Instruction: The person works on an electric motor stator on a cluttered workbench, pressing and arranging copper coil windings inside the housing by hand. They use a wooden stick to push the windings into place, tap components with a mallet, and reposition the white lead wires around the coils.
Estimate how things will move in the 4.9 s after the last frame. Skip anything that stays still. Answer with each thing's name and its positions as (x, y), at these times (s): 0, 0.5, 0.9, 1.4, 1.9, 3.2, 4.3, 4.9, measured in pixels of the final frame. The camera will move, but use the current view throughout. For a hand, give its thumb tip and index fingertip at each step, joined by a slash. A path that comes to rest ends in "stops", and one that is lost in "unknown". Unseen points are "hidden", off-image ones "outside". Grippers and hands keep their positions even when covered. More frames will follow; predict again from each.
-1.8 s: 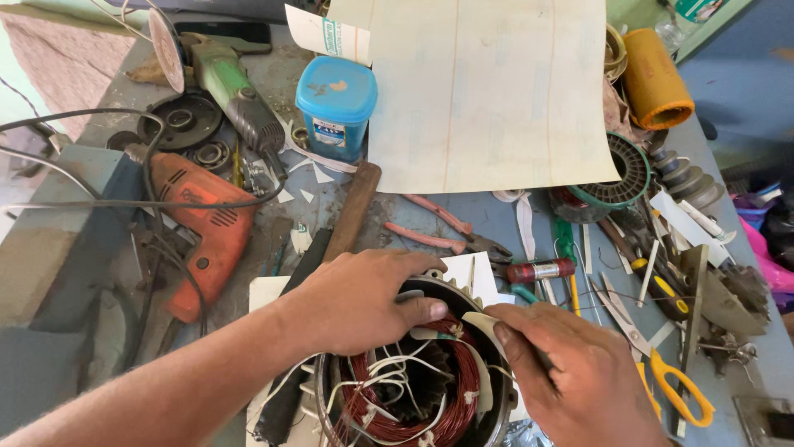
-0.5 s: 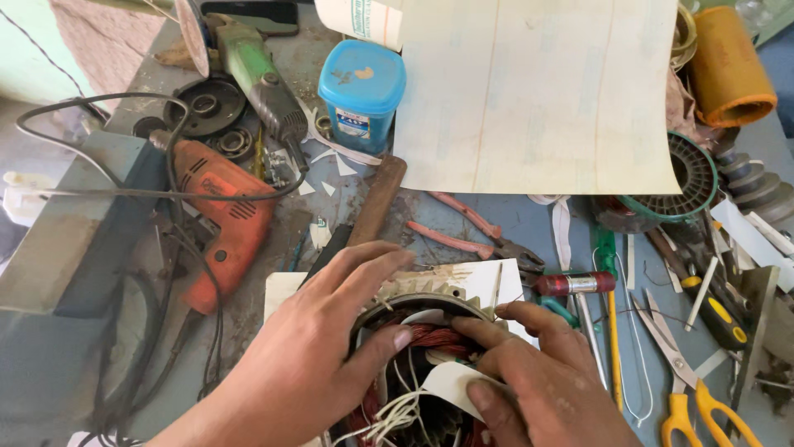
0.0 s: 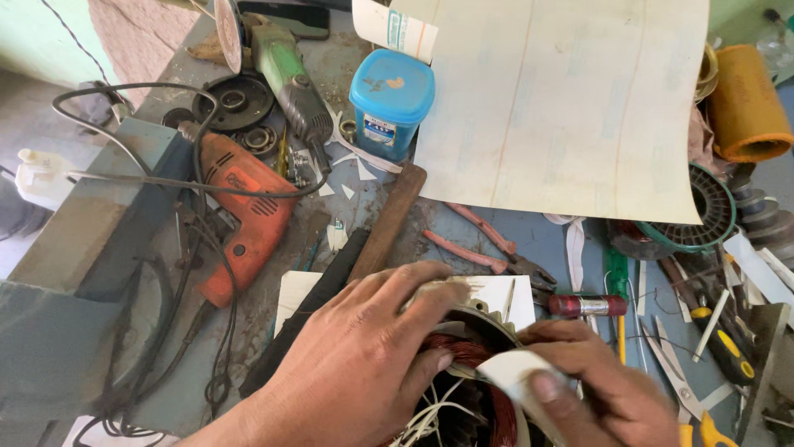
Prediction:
motor stator with copper windings: (453, 395) (452, 400) (447, 399) (446, 397) (446, 398) (439, 402) (437, 407) (423, 401)
small white insulation paper piece: (516, 376) (493, 334) (476, 334) (526, 369) (528, 375) (522, 370) hidden hidden
left hand: (442, 359)/(456, 290) (430, 344)/(432, 293) (427, 350)/(426, 290) (420, 351)/(425, 288) (424, 346)/(424, 292) (422, 342)/(423, 279) (424, 349)/(413, 337) (407, 343)/(388, 323)
right hand: (534, 374)/(522, 348) (502, 300)/(499, 281) (489, 340)/(482, 311) (488, 335)/(470, 318) (492, 337)/(455, 327) (484, 336)/(452, 322) (469, 328)/(466, 328) (452, 323)/(438, 321)

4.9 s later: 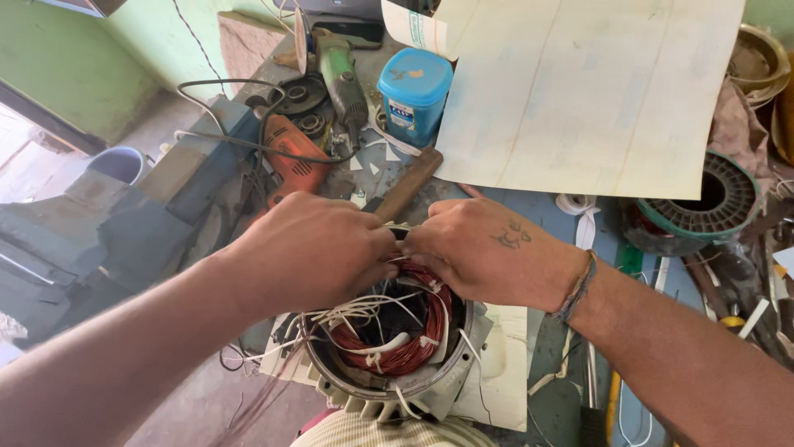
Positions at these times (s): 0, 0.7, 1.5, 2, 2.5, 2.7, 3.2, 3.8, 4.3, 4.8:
motor stator with copper windings: (392, 325) (393, 319) (402, 312) (405, 314) (402, 312) (403, 311) (405, 310) (400, 310) (401, 309) (392, 320)
small white insulation paper piece: hidden hidden (399, 264) (392, 266) (394, 262) (390, 263) (392, 260) (400, 257) (388, 263) (382, 260)
left hand: (384, 272)/(374, 258) (344, 342)/(358, 318) (365, 359)/(375, 340) (373, 360)/(375, 347) (379, 359)/(380, 343) (381, 360)/(382, 343) (373, 361)/(378, 335) (391, 374)/(403, 289) (395, 369)/(402, 296) (359, 270)/(358, 260)
right hand: (428, 266)/(416, 261) (394, 275)/(395, 256) (404, 267)/(411, 260) (422, 275)/(418, 270) (418, 267)/(418, 257) (421, 268)/(412, 262) (420, 265)/(409, 258) (432, 261)/(426, 252) (423, 267)/(403, 257) (419, 259)/(407, 247)

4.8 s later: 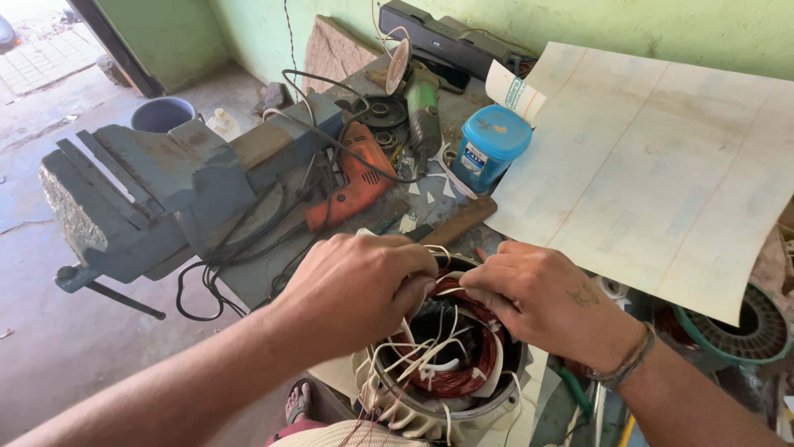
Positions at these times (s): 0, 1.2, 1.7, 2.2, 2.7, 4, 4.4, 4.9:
motor stator with copper windings: (442, 348) (440, 355) (445, 352) (445, 354) (449, 358) (468, 365) (468, 353) (466, 356)
small white insulation paper piece: (452, 291) hidden (599, 392) (607, 385) stops
left hand: (430, 293)/(426, 283) (459, 298)/(474, 260) (471, 290)/(478, 258) (487, 284)/(505, 277) (491, 299)/(514, 283) (527, 307)/(545, 287) (533, 302)/(546, 278) (525, 305)/(550, 283)
right hand: (479, 299)/(471, 285) (480, 304)/(470, 289) (584, 352)/(596, 334) (455, 320)/(488, 296) (461, 334)/(496, 320) (495, 322)/(537, 323) (486, 322)/(547, 321) (487, 327)/(536, 321)

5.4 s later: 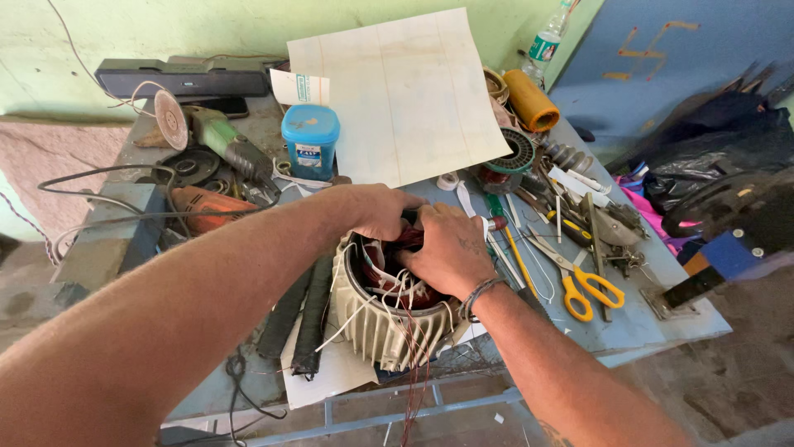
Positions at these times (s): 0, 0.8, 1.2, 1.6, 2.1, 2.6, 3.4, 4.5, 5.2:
small white insulation paper piece: (475, 235) (475, 235) (475, 235) (475, 235) (470, 248) (466, 258) (433, 248) (388, 244) (386, 233)
left hand: (402, 238)/(427, 208) (450, 247)/(405, 180) (456, 244)/(393, 180) (467, 261)/(405, 201) (415, 226)/(396, 222) (391, 248)/(380, 227) (395, 321)/(368, 326) (388, 243)/(371, 235) (379, 242)/(368, 239)
right hand: (401, 257)/(419, 226) (399, 258)/(408, 231) (394, 250)/(401, 224) (402, 255)/(415, 237) (452, 240)/(454, 229) (464, 252)/(481, 244) (405, 249)/(397, 244) (399, 247)/(391, 241) (394, 243)/(388, 237)

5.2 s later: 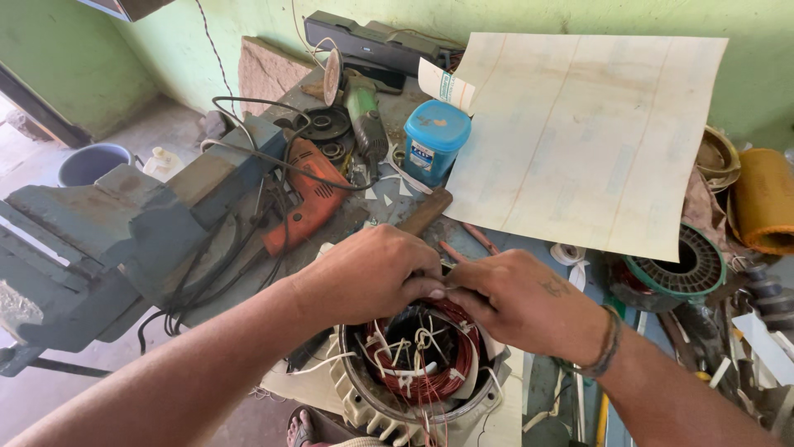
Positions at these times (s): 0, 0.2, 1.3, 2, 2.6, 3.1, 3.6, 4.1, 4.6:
small white insulation paper piece: (449, 289) (441, 292) (414, 299) stops
left hand: (436, 294)/(429, 283) (427, 284)/(429, 251) (399, 308)/(420, 259) (409, 306)/(405, 294) (397, 380)/(427, 334) (450, 397)/(450, 368) (410, 373)/(424, 345) (411, 353)/(408, 343) (418, 378)/(413, 366)
right hand: (453, 304)/(452, 292) (459, 303)/(459, 294) (453, 311)/(422, 296) (443, 311)/(434, 297) (432, 304)/(428, 291) (434, 306)/(435, 298) (430, 304)/(427, 292) (431, 302)/(427, 293) (437, 310)/(437, 298)

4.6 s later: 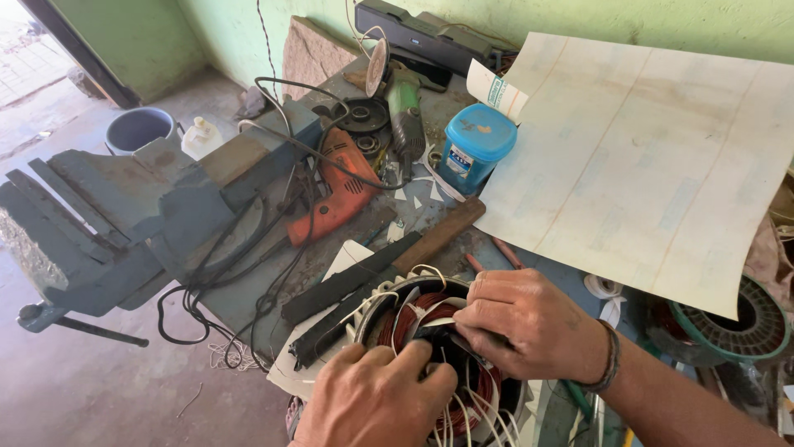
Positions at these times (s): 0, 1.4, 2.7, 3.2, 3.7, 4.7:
small white insulation paper piece: (439, 320) (452, 309) (434, 307) (415, 301) (447, 300) hidden
left hand: (433, 401)/(429, 387) (391, 407)/(394, 393) (395, 300)/(395, 311) (397, 339)/(401, 338) (434, 303)/(441, 288) (483, 324)/(483, 313)
right hand: (462, 333)/(464, 321) (469, 318)/(477, 315) (446, 319)/(451, 310) (428, 311)/(435, 298) (473, 316)/(470, 309) (508, 337)/(500, 322)

